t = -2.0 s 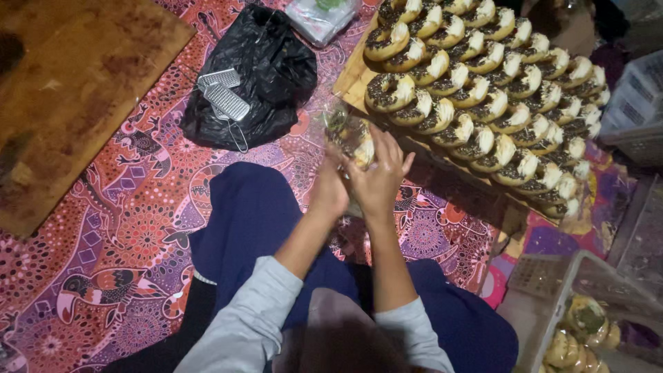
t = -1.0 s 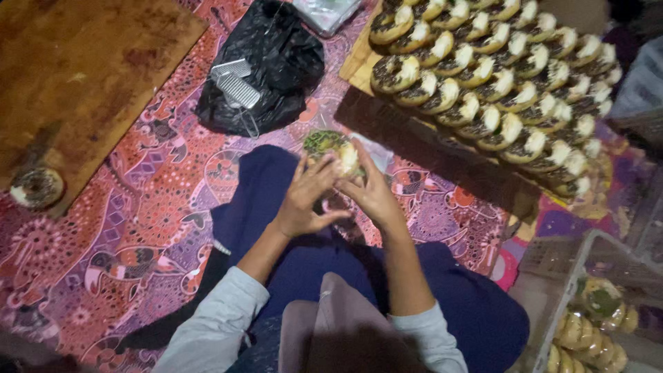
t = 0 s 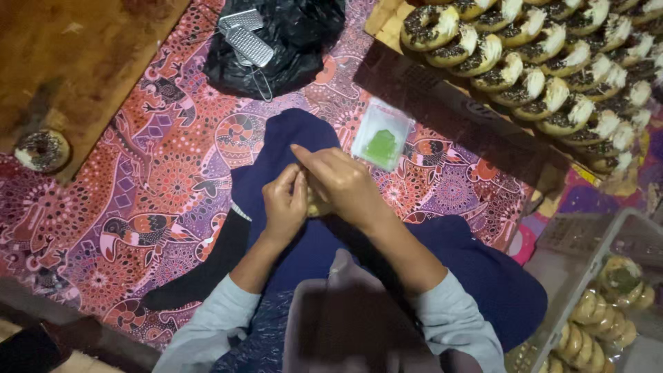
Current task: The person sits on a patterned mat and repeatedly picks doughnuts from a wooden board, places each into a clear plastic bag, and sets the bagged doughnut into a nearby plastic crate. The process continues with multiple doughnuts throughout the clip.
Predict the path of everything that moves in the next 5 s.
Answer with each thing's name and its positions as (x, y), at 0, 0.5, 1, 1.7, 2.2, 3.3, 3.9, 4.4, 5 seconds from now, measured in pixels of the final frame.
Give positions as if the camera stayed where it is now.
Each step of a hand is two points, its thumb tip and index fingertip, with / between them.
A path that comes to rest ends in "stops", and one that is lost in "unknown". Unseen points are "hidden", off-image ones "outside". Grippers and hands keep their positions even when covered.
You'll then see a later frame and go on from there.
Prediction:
chocolate and cheese doughnut: (316, 199) (330, 173) (332, 132) (372, 176) (427, 178) stops
chocolate and cheese doughnut: (429, 27) (429, 27) (429, 27) (429, 27) (429, 27) (429, 27) (427, 25) (442, 29) (442, 52)
clear plastic bag with green logo: (316, 199) (329, 174) (331, 136) (370, 178) (424, 179) stops
clear plastic bag with green logo: (381, 136) (381, 136) (381, 136) (381, 136) (387, 141) (371, 49) (380, 57) (411, 37) (421, 61)
left hand: (303, 173)/(308, 170) (303, 154)/(278, 135) (304, 139)/(306, 148) (357, 176)/(354, 176) (386, 132)/(389, 131) (345, 32)/(344, 28) (341, 38)/(367, 22) (425, 96)/(399, 63) (416, 118)/(395, 100)
right hand: (313, 177)/(302, 151) (338, 190)/(335, 166) (359, 131)/(356, 143) (388, 161)/(386, 154) (420, 136)/(438, 130) (421, 53)/(465, 10) (385, 96)/(429, 60) (412, 89)/(448, 51) (413, 99)/(451, 61)

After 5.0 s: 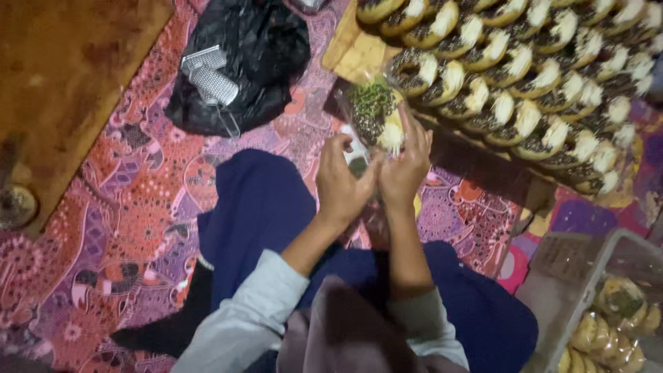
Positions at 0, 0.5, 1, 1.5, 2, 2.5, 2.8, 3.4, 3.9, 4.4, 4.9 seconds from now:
chocolate and cheese doughnut: (376, 114) (324, 166) (279, 236) (286, 232) (295, 235) (286, 225) (360, 209) (420, 208) stops
chocolate and cheese doughnut: (412, 73) (412, 73) (412, 73) (412, 73) (412, 73) (412, 73) (412, 73) (412, 73) (412, 73) (412, 73) (394, 118)
clear plastic bag with green logo: (371, 106) (324, 164) (280, 229) (285, 228) (294, 233) (286, 225) (360, 209) (419, 208) stops
clear plastic bag with green logo: (355, 155) (355, 155) (355, 155) (355, 155) (355, 155) (355, 155) (355, 155) (367, 158) (381, 150) (355, 102) (333, 91)
left hand: (376, 161)/(352, 144) (341, 210)/(332, 180) (262, 207)/(268, 202) (264, 215)/(271, 208) (275, 198)/(284, 199) (263, 236)/(262, 248) (340, 216)/(342, 211) (372, 159)/(374, 156) (382, 144)/(386, 127) (336, 89)/(332, 81) (301, 84)/(315, 78)
right hand: (372, 140)/(405, 102) (344, 194)/(346, 154) (284, 224)/(283, 216) (333, 197)/(331, 185) (317, 203)/(299, 200) (306, 224)/(316, 236) (368, 197)/(372, 190) (400, 155)/(415, 146) (394, 148)/(395, 127) (410, 99)/(434, 76) (381, 141)/(410, 104)

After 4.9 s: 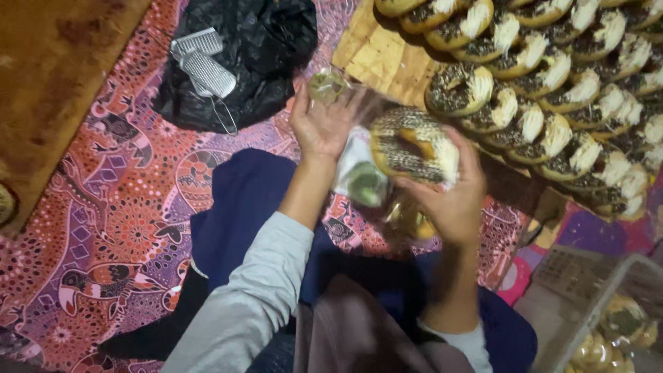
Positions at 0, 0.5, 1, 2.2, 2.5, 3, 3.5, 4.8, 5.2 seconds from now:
chocolate and cheese doughnut: (417, 221) (417, 221) (417, 221) (417, 221) (417, 221) (417, 221) (417, 221) (597, 348) (621, 363)
chocolate and cheese doughnut: (414, 147) (389, 127) (365, 164) (291, 230) (284, 247) (283, 239) (414, 222) (611, 358) (631, 371)
clear plastic bag with green logo: (415, 221) (415, 221) (415, 221) (415, 221) (415, 221) (415, 221) (415, 221) (597, 348) (621, 363)
clear plastic bag with green logo: (340, 95) (387, 111) (365, 162) (288, 226) (283, 243) (283, 239) (412, 224) (611, 358) (631, 371)
left hand: (302, 85)/(319, 78) (398, 172)/(354, 125) (370, 250)/(370, 204) (280, 244)/(284, 226) (234, 206)/(273, 205) (263, 241)/(261, 257) (382, 224)/(373, 226) (427, 235)/(422, 221) (385, 231)/(378, 231)
right hand: (398, 177)/(434, 127) (373, 151)/(424, 117) (370, 191)/(389, 145) (305, 259)/(312, 212) (307, 219)/(297, 209) (313, 234)/(319, 243) (425, 225)/(422, 213) (583, 346)/(597, 343) (493, 282)/(501, 273)

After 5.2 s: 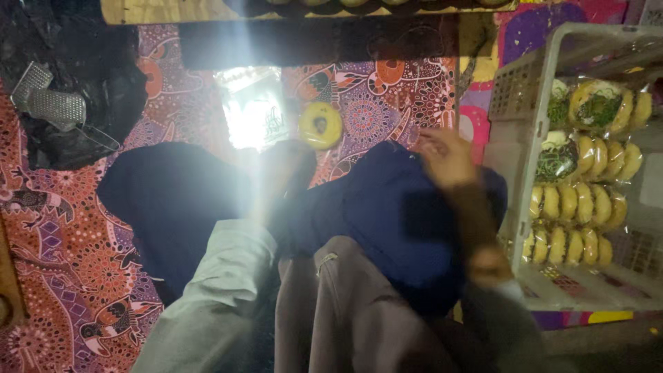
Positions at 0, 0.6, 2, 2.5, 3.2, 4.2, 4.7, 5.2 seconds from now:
chocolate and cheese doughnut: (320, 125) (359, 136) (146, 199) (201, 197) outside (632, 106) stops
chocolate and cheese doughnut: (585, 155) (585, 155) (585, 155) (585, 155) (585, 155) (585, 155) (585, 155) (617, 150)
clear plastic bag with green logo: (320, 125) (360, 135) (148, 198) (200, 197) outside (632, 106) stops
clear plastic bag with green logo: (585, 155) (585, 155) (585, 155) (585, 155) (585, 155) (585, 155) (585, 155) (620, 150)
left hand: (308, 158)/(303, 161) (292, 180)/(285, 148) (119, 234)/(128, 246) (169, 229)/(164, 218) (330, 107)/(324, 84) (297, 101)/(289, 78) (309, 112)/(315, 107) (332, 113)/(333, 111)
right hand: (429, 153)/(435, 139) (384, 131)/(387, 138) (197, 184)/(213, 189) (212, 177)/(217, 173) outside (305, 85)/(315, 68) (381, 95)/(378, 82) (575, 158)/(581, 158)

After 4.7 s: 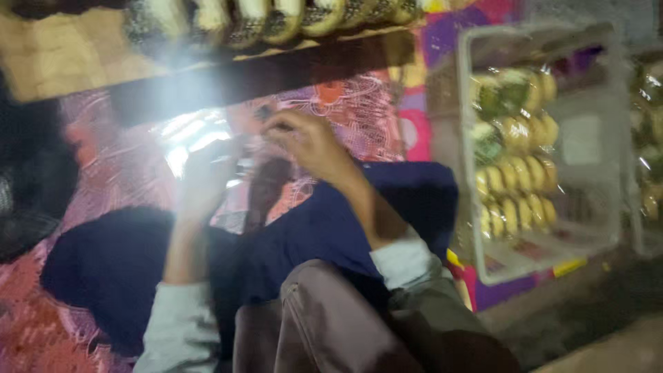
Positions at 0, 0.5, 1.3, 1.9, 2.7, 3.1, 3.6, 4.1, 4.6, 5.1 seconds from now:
chocolate and cheese doughnut: (155, 23) (155, 23) (155, 23) (155, 23) (155, 23) (154, 73) (85, 104) (59, 226) (51, 354) (33, 337)
clear plastic bag with green logo: (521, 135) (520, 129) (523, 139) (529, 156) hidden hidden hidden hidden hidden hidden
clear plastic bag with green logo: (199, 143) (199, 143) (199, 143) (199, 143) (156, 83) (120, 96) (105, 71) (106, 193) (99, 305) (85, 294)
left hand: (239, 156)/(244, 150) (260, 153)/(261, 150) (280, 157)/(283, 154) (294, 150)/(293, 145) (32, 106)/(24, 95) outside/(23, 83) (119, 139)/(121, 120) (127, 266)/(72, 249) (44, 312)/(44, 299) (14, 348)/outside
right hand: (300, 128)/(295, 117) (488, 142)/(494, 141) (487, 118)/(505, 108) (323, 159)/(319, 152) (150, 53)/(171, 19) (116, 112)/(103, 28) (112, 153)/(84, 90) (115, 227)/(76, 186) (45, 339)/(26, 335) (108, 299)/(92, 263)

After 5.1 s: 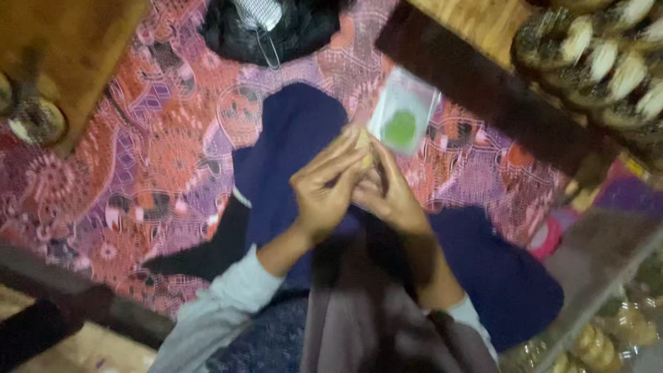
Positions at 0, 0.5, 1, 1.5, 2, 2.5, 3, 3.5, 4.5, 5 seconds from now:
chocolate and cheese doughnut: (359, 155) (360, 131) (409, 145) (445, 167) stops
chocolate and cheese doughnut: (549, 41) (549, 41) (549, 41) (549, 41) (549, 41) (549, 41) (464, 77) (444, 75) (335, 172) (349, 155)
clear plastic bag with green logo: (359, 153) (359, 131) (409, 145) (445, 167) stops
clear plastic bag with green logo: (403, 113) (403, 113) (403, 113) (423, 102) (520, 72) (472, 47) (486, 51) (466, 65) (338, 162) (356, 152)
left hand: (340, 151)/(335, 135) (331, 143)/(329, 148) (396, 136)/(385, 134) (429, 113)/(431, 100) (490, 110)/(503, 87) (448, 19)/(461, 24) (459, 38)/(497, 34) (458, 145)/(465, 122) (329, 145)/(335, 133) (330, 146)/(334, 155)
right hand: (363, 169)/(367, 136) (393, 135)/(387, 147) (427, 136)/(432, 127) (447, 108)/(456, 101) (488, 113)/(502, 82) (539, 76)/(607, 17) (472, 100)/(524, 60) (460, 104)/(485, 63) (369, 165)/(371, 135) (381, 141)/(374, 148)

